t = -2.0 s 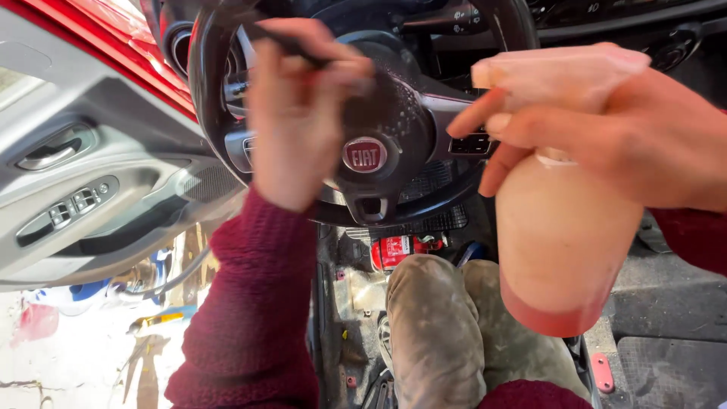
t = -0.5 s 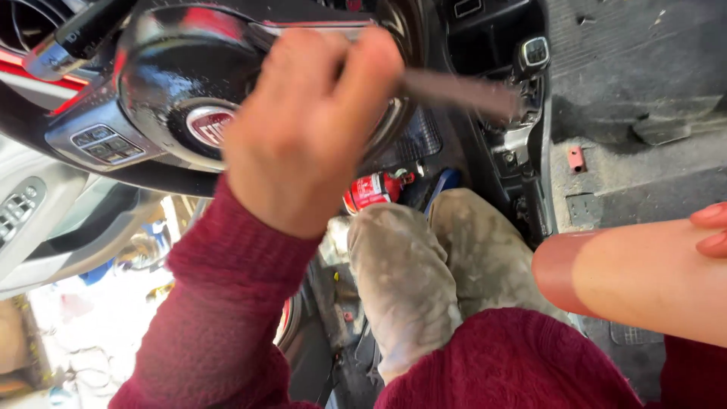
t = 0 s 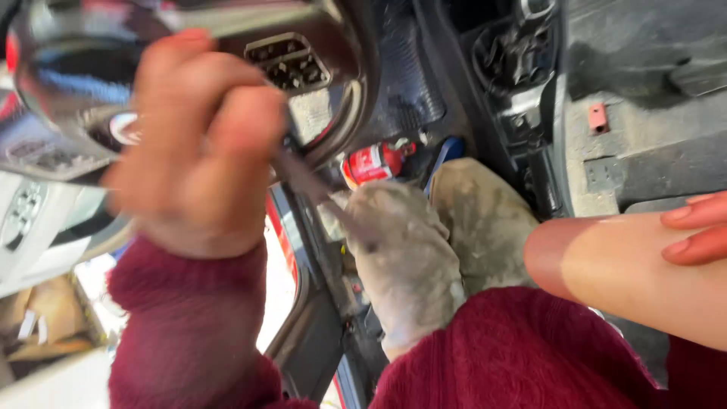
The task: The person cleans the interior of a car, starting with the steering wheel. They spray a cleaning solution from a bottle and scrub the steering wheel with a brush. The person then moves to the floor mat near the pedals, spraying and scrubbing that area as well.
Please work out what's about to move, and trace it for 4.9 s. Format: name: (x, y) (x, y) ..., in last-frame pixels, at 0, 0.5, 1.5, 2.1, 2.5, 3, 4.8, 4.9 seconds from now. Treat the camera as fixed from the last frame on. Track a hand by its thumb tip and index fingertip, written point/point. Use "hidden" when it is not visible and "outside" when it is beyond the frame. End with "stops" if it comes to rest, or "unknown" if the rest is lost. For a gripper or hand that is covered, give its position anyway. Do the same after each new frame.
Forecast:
translucent spray bottle with pink liquid: (647, 270) (581, 285) (523, 308) (476, 326) (433, 316) (440, 310) (487, 316) (480, 315)
black detailing brush: (278, 153) (180, 170) hidden (202, 279) (168, 248) (256, 258) hidden hidden
left hand: (263, 128)/(259, 108) (279, 139)/(295, 136) (276, 208)/(282, 221) (183, 181)/(164, 196) (159, 210)/(143, 218) (239, 218)/(225, 217) unknown
right hand: (702, 298)/(686, 280) (629, 328)/(605, 304) (534, 310)/(537, 305) (495, 311)/(497, 312) (445, 314)/(451, 307) (452, 303)/(461, 299) (510, 300)/(512, 287) (510, 297)/(515, 295)

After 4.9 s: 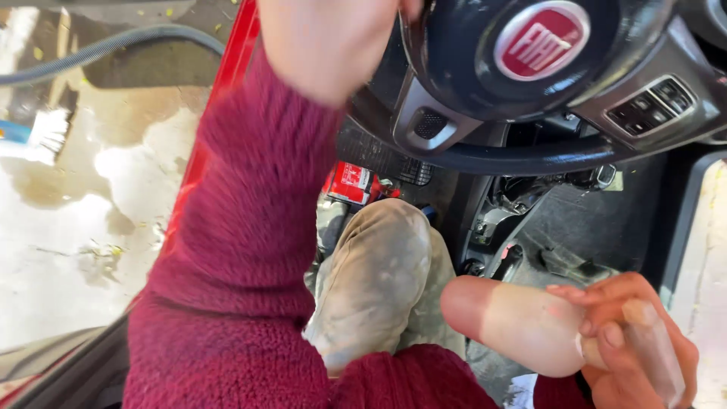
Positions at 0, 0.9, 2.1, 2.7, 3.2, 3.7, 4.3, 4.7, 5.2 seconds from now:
translucent spray bottle with pink liquid: (545, 329) (542, 304) (506, 231) (505, 241) (543, 274) (574, 284) (596, 275) (521, 281) (477, 283)
black detailing brush: hidden (487, 219) (437, 160) (437, 184) (492, 194) (522, 181) (500, 136) (340, 129) (284, 89)
right hand: (616, 324)/(591, 326) (615, 286)/(592, 292) (528, 191)/(515, 207) (534, 205)/(521, 215) (591, 264)/(595, 248) (610, 278)/(617, 266) (622, 262)/(626, 255) (505, 270)/(521, 248) (477, 268)/(494, 257)

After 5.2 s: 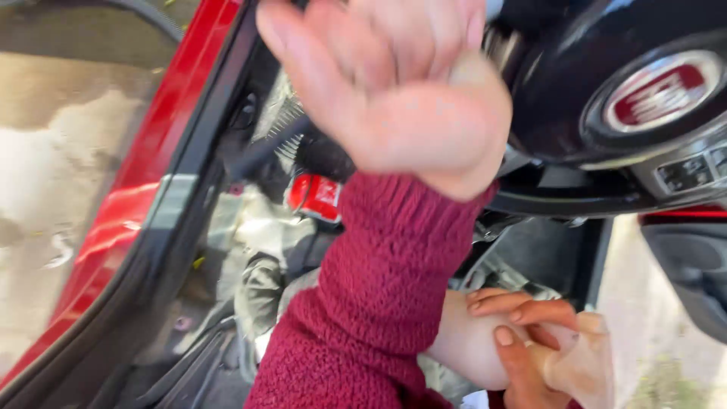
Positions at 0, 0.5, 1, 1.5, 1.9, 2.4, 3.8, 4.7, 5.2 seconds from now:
translucent spray bottle with pink liquid: (500, 347) (489, 357) (493, 350) (557, 372) (557, 369) (596, 379) outside (473, 300) (415, 191)
black detailing brush: (341, 102) (452, 197) hidden hidden hidden hidden outside (285, 383) (256, 294)
left hand: (309, 54)/(403, 105) (412, 161)/(468, 177) unknown
right hand: (501, 328)/(519, 318) (506, 344)/(525, 329) (505, 351)/(510, 334) (551, 365)/(545, 344) (556, 364)/(548, 346) (596, 369)/(594, 347) outside (463, 265)/(463, 263) unknown

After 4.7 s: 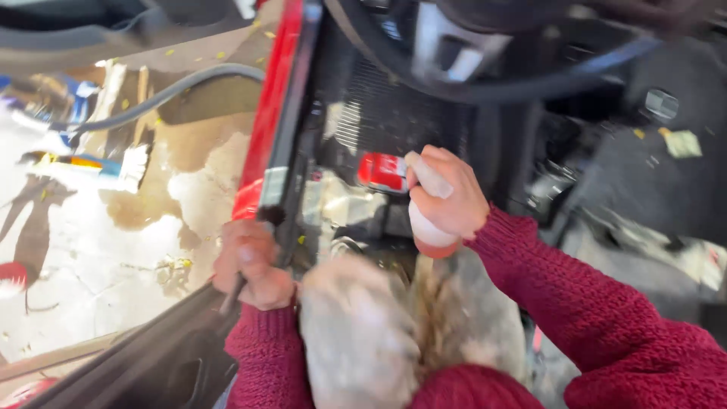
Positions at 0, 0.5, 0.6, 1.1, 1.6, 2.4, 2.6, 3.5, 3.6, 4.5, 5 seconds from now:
translucent spray bottle with pink liquid: (432, 216) (389, 145) (383, 134) (360, 95) (362, 111) (352, 147) (335, 161) (372, 166) (379, 148) (384, 121) (354, 118)
black detailing brush: (248, 267) (267, 244) (272, 245) (278, 228) (275, 233) (273, 243) (284, 252) (302, 264) (306, 263) (344, 114) (357, 96)
left hand: (245, 240)/(268, 254) (256, 234)/(277, 255) (268, 231)/(286, 253) (275, 213)/(292, 237) (272, 219)/(290, 242) (252, 233)/(293, 240) (285, 243)/(308, 252) (315, 256)/(305, 257) (321, 252)/(310, 253) (342, 109)/(342, 98) (357, 97)/(359, 92)

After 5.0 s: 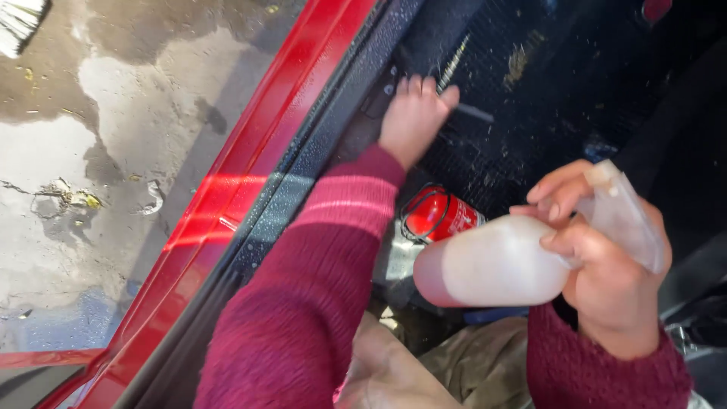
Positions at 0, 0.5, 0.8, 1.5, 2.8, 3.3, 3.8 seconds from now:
translucent spray bottle with pink liquid: (517, 259) (529, 272) (526, 276) (442, 226) (432, 219) (436, 221) (436, 203)
black detailing brush: (437, 102) (432, 99) (415, 126) (320, 128) outside hidden hidden
left hand: (436, 104)/(442, 98) (419, 105)/(430, 89) (408, 124)/(424, 104) (336, 124)/(337, 127) outside outside unknown
right hand: (563, 239)/(559, 218) (570, 262)/(563, 235) (554, 270)/(547, 243) (460, 221)/(461, 209) (456, 202)/(451, 187) (459, 199)/(452, 182) (459, 192)/(453, 175)

